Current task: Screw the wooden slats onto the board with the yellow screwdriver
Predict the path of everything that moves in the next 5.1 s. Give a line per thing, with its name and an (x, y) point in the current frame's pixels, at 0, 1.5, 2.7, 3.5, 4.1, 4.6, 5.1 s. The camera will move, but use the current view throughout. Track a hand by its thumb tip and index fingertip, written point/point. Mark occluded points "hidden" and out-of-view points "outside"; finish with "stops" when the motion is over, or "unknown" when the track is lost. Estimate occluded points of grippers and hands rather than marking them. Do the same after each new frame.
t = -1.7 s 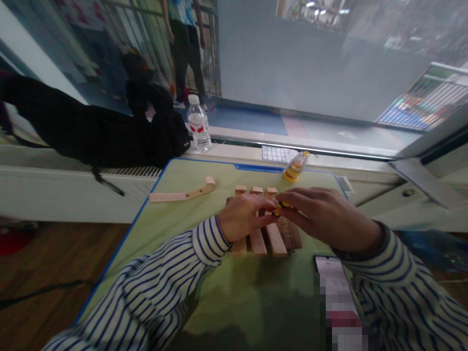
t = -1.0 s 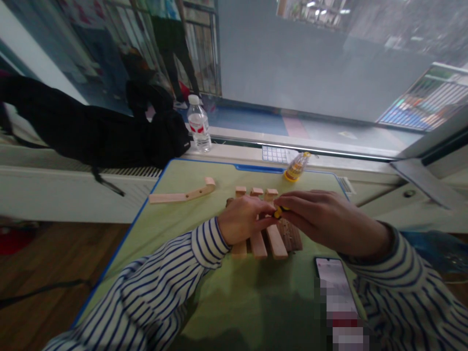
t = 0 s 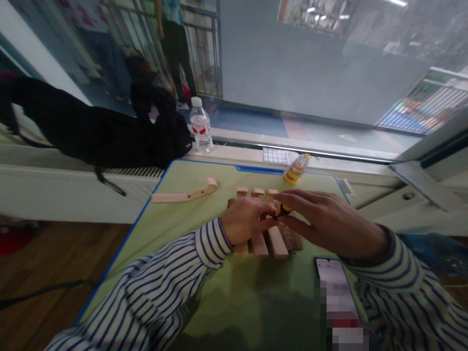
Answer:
right hand: (284, 220)/(272, 199) (284, 218)/(275, 203) (281, 214)/(277, 203) (288, 217)/(273, 209) (282, 215)/(275, 203) stops

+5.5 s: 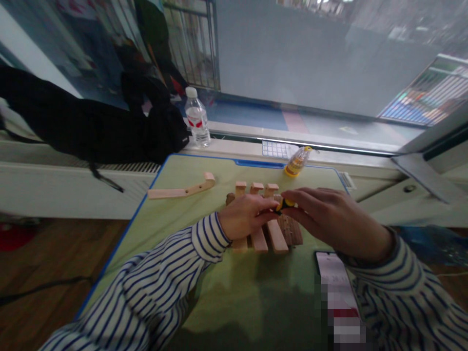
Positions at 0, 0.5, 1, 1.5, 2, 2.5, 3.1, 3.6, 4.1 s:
right hand: (286, 215)/(283, 202) (286, 215)/(275, 197) (289, 213)/(274, 206) (283, 213)/(279, 204) (282, 215)/(277, 201) (290, 210)/(273, 200) (283, 212)/(280, 202) (287, 210)/(273, 201) (287, 210)/(284, 205)

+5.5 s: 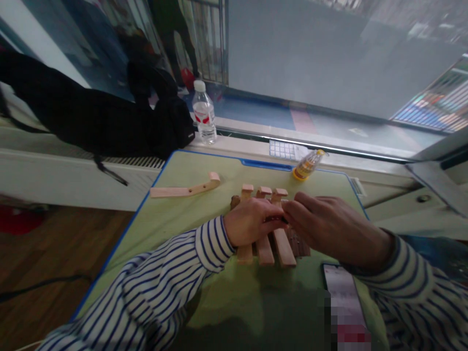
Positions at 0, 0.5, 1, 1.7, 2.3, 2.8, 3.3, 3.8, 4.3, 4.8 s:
yellow and black screwdriver: (285, 215) (285, 216) (292, 220) (291, 215) (295, 215) (289, 220) (289, 216) (290, 216) (289, 219) (291, 215)
right hand: (290, 223)/(293, 222) (292, 221)/(294, 221) (296, 236)/(284, 215) (291, 224)/(291, 215) (293, 227)/(291, 213) (302, 227)/(283, 213) (297, 226)/(288, 213) (293, 228)/(288, 212) (302, 229)/(283, 215) (295, 226)/(289, 212)

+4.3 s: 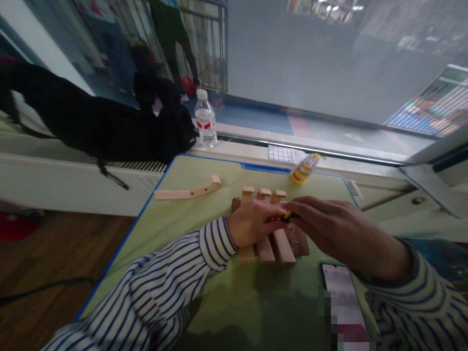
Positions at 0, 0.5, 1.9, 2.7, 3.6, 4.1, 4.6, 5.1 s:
right hand: (299, 224)/(282, 211) (293, 221)/(287, 210) (289, 220)/(286, 207) (304, 226)/(281, 212) (290, 224)/(283, 209) (298, 227)/(283, 196) (297, 222)/(284, 205) (292, 222)/(287, 211)

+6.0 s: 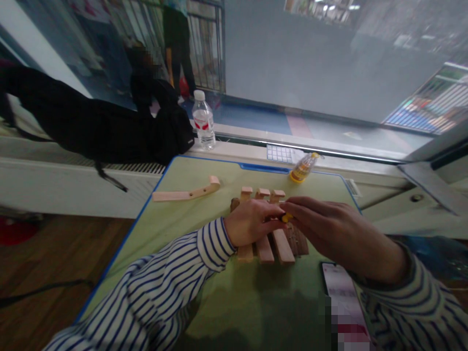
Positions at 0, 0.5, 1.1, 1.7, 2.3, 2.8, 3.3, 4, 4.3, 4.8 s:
right hand: (303, 222)/(281, 211) (297, 225)/(282, 207) (293, 229)/(280, 203) (298, 224)/(285, 207) (291, 224)/(286, 210) (301, 224)/(283, 206) (293, 224)/(286, 210) (298, 229)/(280, 200) (302, 223)/(280, 212) (293, 224)/(289, 212)

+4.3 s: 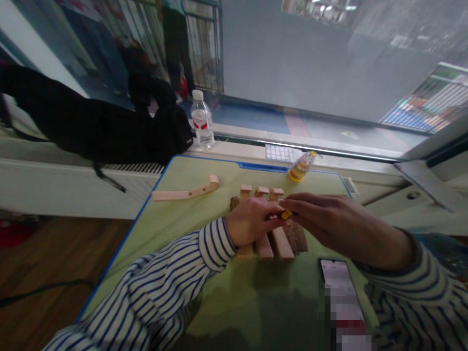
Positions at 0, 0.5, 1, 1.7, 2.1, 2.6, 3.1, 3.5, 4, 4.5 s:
yellow and black screwdriver: (286, 214) (288, 212) (289, 211) (288, 209) (288, 210) (276, 207) (276, 198) (278, 203) (269, 198) (273, 198)
left hand: (289, 222)/(287, 219) (285, 222)/(290, 224) (287, 224)/(288, 216) (282, 218)/(291, 218) (279, 224)/(290, 219) (265, 209)/(277, 211) (261, 205)/(269, 207) stops
right hand: (300, 219)/(279, 209) (292, 220)/(287, 209) (289, 218)/(287, 207) (293, 220)/(285, 204) (288, 216)/(289, 210) (281, 210)/(280, 209) (272, 203)/(278, 205) (278, 208)/(281, 209) (269, 206)/(272, 205) (271, 202)/(276, 203)

